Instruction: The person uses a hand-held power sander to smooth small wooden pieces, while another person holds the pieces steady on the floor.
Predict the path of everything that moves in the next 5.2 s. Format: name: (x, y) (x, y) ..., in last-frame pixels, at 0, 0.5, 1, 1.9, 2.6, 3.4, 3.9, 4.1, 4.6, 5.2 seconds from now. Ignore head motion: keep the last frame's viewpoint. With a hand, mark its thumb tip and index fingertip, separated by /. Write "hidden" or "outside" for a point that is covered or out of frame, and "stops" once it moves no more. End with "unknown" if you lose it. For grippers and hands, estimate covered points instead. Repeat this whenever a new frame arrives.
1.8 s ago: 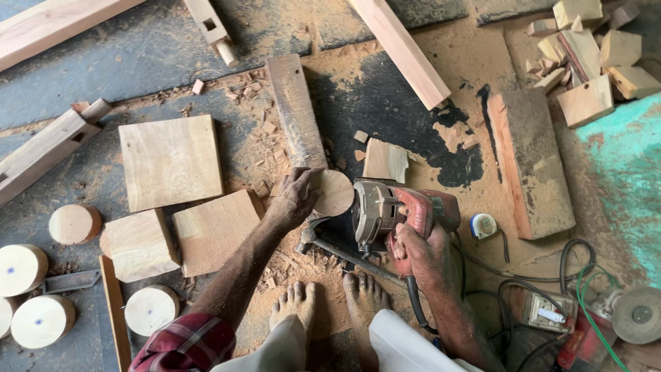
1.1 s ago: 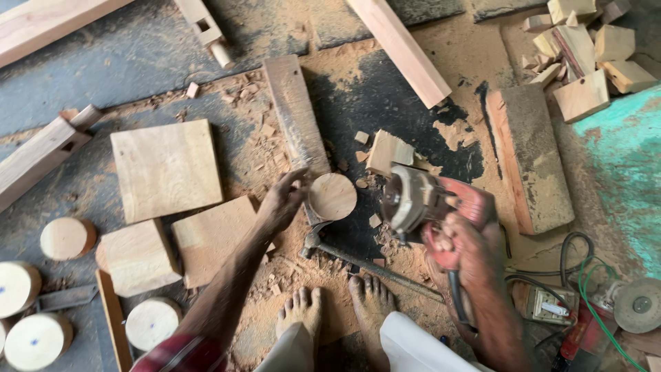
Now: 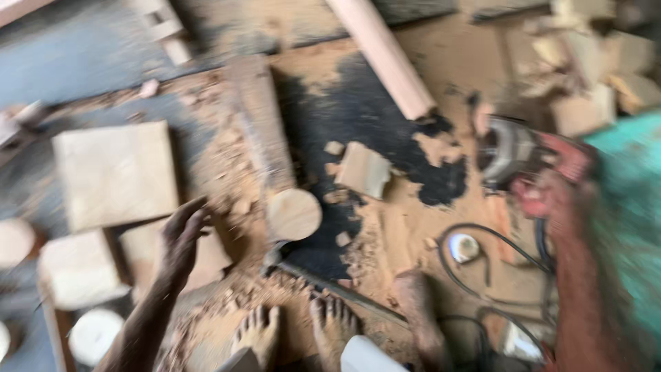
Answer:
red hand-held power saw: (535, 163) (517, 148) (467, 173) (467, 173) (467, 173) (538, 155) (518, 151) (477, 174) (344, 199) (341, 193)
round wooden disc: (294, 214) (294, 214) (279, 212) (178, 227) (174, 254) stops
square wooden block: (83, 269) (83, 269) (83, 269) (83, 269) (65, 284) (282, 174) (272, 176) (275, 175) (272, 178) (270, 179)
wood offcut with jagged edge: (364, 170) (364, 170) (364, 170) (300, 220) (258, 267) (209, 317) stops
left hand: (199, 212)/(204, 197) (205, 225)/(207, 211) (291, 248)/(271, 191) (208, 234)/(165, 210) (124, 271)/(45, 278) (273, 211)/(264, 148) (274, 172)/(246, 139) (272, 161)/(257, 140) (273, 161)/(260, 142) (277, 163)/(265, 144)
right hand: (547, 177)/(549, 183) (541, 160)/(539, 156) (425, 209)/(443, 183) (302, 245)/(312, 189) (270, 294)/(264, 238) (544, 182)/(564, 189) (539, 151)/(539, 141) (504, 170)/(516, 158) (360, 209)/(359, 202) (352, 206)/(352, 196)

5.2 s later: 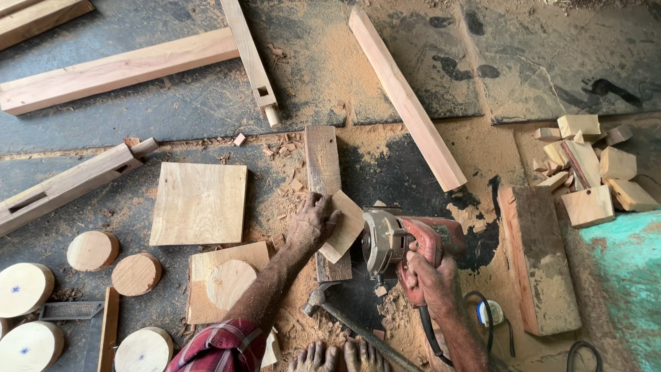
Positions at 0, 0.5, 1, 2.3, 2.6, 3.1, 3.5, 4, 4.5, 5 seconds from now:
red hand-held power saw: (409, 243) (410, 238) (410, 231) (432, 286) (412, 282) (405, 276) (405, 272) (402, 259) (403, 245) (404, 229)
right hand: (411, 257)/(409, 248) (409, 252)/(409, 245) (409, 241)/(407, 234) (442, 299)/(438, 281) (416, 298)/(413, 282) (403, 293)/(399, 291) (401, 289)/(402, 279) (400, 279)/(401, 270) (402, 269)/(402, 258) (402, 245)/(402, 236)

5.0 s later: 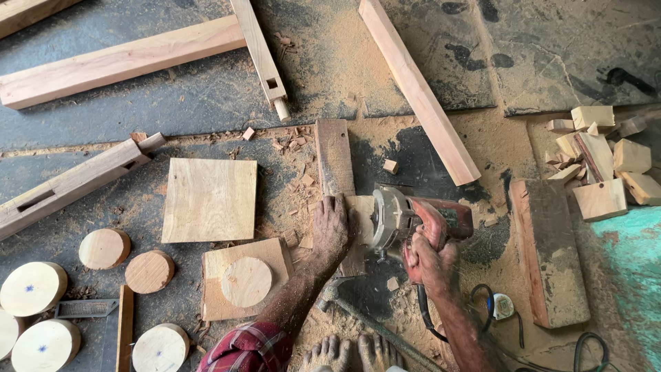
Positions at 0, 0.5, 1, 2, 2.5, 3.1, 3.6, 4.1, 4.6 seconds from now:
red hand-held power saw: (418, 222) (444, 206) (449, 258) (571, 227) (585, 225) stops
square wooden block: (352, 220) (356, 224) (347, 220) (334, 224) (336, 214) (335, 218) (340, 209) (357, 208) (358, 208)
narrow wood strip: hidden (390, 240) (390, 240) (390, 240) (390, 240) (390, 240) (390, 240) (395, 237) (582, 151)
small wooden corner chunk: (390, 165) (390, 165) (390, 165) (390, 165) (390, 165) (392, 157) (492, 147) hidden hidden
left hand: (351, 211)/(339, 195) (340, 219)/(344, 182) (342, 212)/(326, 196) (328, 225)/(319, 217) (331, 211)/(312, 192) (325, 221)/(313, 205) (335, 203)/(324, 185) (354, 218)/(335, 183) (358, 209)/(345, 176)
right hand: (416, 238)/(416, 230) (446, 206)/(444, 218) (459, 270)/(455, 255) (589, 234)/(585, 229) (541, 247)/(561, 234) (393, 172)/(389, 160) (493, 158)/(492, 144) (373, 265)/(384, 235) (620, 228)/outside

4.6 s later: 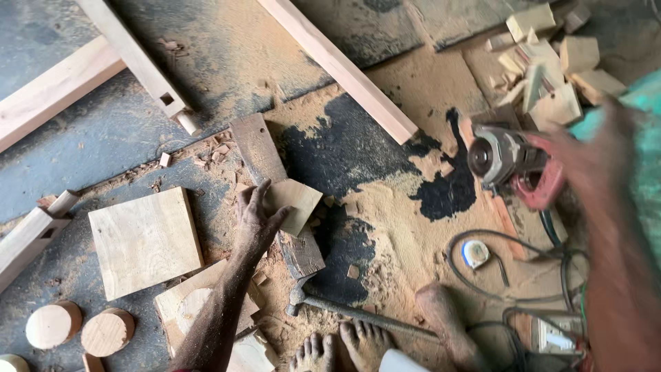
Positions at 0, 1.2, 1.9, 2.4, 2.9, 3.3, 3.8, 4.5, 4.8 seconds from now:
red hand-held power saw: (516, 161) (363, 222) (361, 215) (361, 214) (361, 209) (354, 196) (364, 213) stops
left hand: (291, 208)/(266, 178) (286, 201)/(265, 193) (287, 199)/(271, 192) (287, 200)/(273, 192) (288, 200)/(272, 186) (290, 200)/(274, 190) (293, 204)/(279, 184) (293, 200)/(267, 184) (296, 200)/(271, 185)
right hand: (558, 150)/(613, 131) (369, 236)/(366, 220) (364, 233)/(361, 219) (363, 234)/(361, 224) (362, 226)/(360, 216) (353, 212)/(351, 204) (369, 231)/(366, 219) stops

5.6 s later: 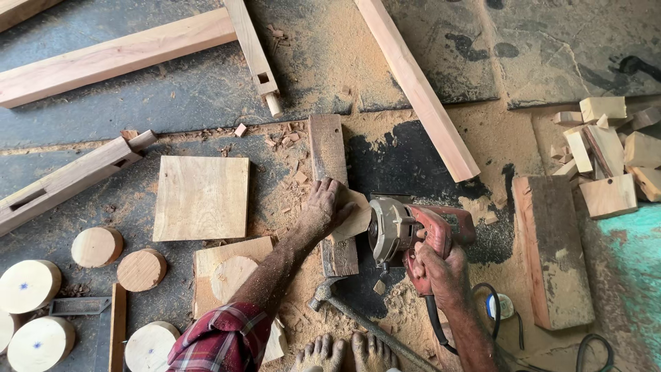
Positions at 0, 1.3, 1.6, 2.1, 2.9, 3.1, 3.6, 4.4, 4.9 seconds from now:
red hand-held power saw: (417, 232) (417, 225) (434, 241) (420, 255) (419, 252) (420, 251) stops
square wooden block: (346, 214) (347, 215) (343, 225) (347, 229) stops
left hand: (354, 204)/(336, 181) (356, 210)/(341, 189) (345, 216)/(327, 200) (346, 219)/(328, 209) (350, 220)/(331, 209) (350, 219)/(332, 207) (351, 217)/(332, 203) (351, 218)/(339, 204) (351, 220)/(339, 201)
right hand: (420, 248)/(418, 249) (417, 238)/(415, 229) (435, 255)/(431, 243) (422, 270)/(419, 259) (417, 270)/(419, 256) (422, 268)/(421, 256) (418, 267)/(417, 257) (419, 263)/(417, 253) (424, 264)/(422, 251)

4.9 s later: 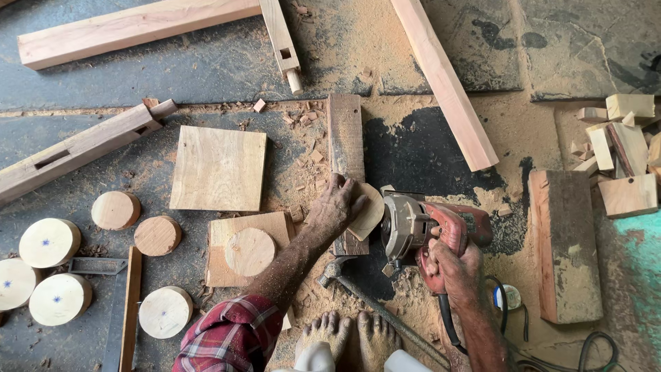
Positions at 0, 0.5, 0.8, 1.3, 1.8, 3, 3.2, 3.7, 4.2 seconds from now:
red hand-held power saw: (432, 229) (433, 229) (434, 228) (434, 228) (433, 223) (433, 232) (430, 225) (443, 245) (454, 251)
left hand: (363, 199)/(352, 180) (366, 199)/(358, 181) (365, 197)/(358, 178) (369, 195)/(347, 170) (368, 199)/(351, 178) (365, 198)/(350, 181) (364, 198)/(350, 184) (353, 203)/(340, 182) (360, 204)/(338, 184)
right hand: (434, 246)/(433, 233) (437, 244)/(434, 234) (435, 243)/(433, 233) (437, 244)/(434, 234) (433, 238)/(430, 230) (430, 245)/(428, 231) (428, 238)/(427, 224) (443, 259)/(442, 249) (460, 268)/(457, 254)

